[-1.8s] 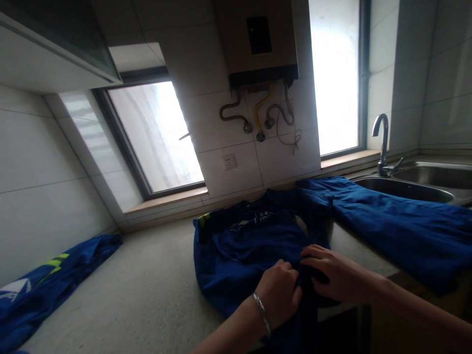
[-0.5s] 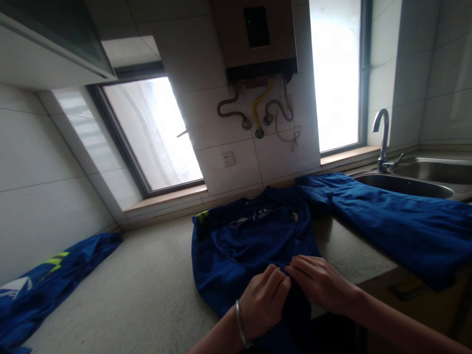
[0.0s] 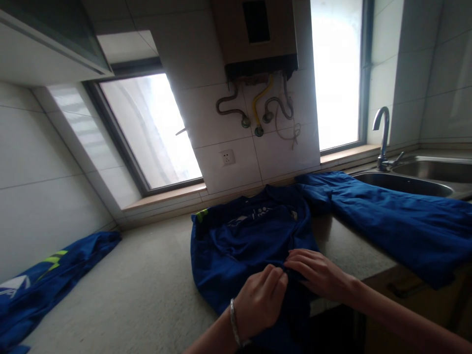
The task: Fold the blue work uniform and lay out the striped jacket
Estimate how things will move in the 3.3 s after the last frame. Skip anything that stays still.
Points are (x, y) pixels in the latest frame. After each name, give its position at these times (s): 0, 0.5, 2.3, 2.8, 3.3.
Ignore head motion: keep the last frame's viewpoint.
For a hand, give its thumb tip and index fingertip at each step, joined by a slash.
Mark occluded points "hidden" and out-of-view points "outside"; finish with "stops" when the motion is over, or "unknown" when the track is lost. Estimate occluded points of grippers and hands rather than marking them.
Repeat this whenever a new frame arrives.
blue work jacket with yellow stripes: (254, 254) (254, 255) (271, 251) (272, 263) (272, 270)
left hand: (281, 288)/(290, 280) (281, 290)/(286, 282) (190, 282)/(191, 278) (183, 272)/(176, 280) (199, 243)/(202, 250)
right hand: (295, 278)/(284, 269) (292, 276)/(290, 277) (372, 244)/(354, 235) unknown

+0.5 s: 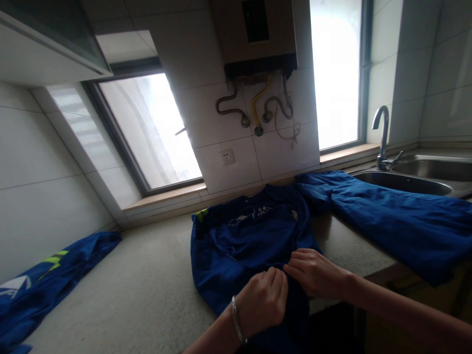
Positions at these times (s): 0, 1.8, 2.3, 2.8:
blue work jacket with yellow stripes: (254, 254) (271, 250) (272, 262) (272, 269)
left hand: (282, 289)/(286, 281) (191, 281)/(191, 277) (184, 272)/(177, 279) (199, 242)/(203, 250)
right hand: (293, 275)/(290, 276) (372, 243)/(354, 233) unknown

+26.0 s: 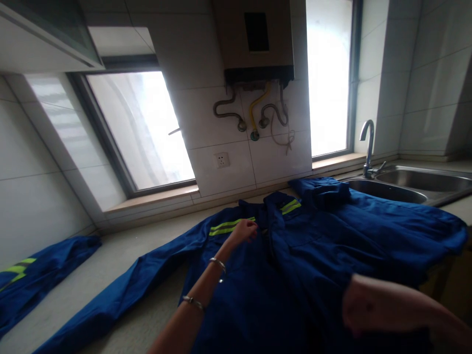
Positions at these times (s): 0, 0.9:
left hand: (257, 227)/(258, 229) (233, 226)/(231, 221)
right hand: (341, 309)/(341, 314) (283, 210)/(285, 208)

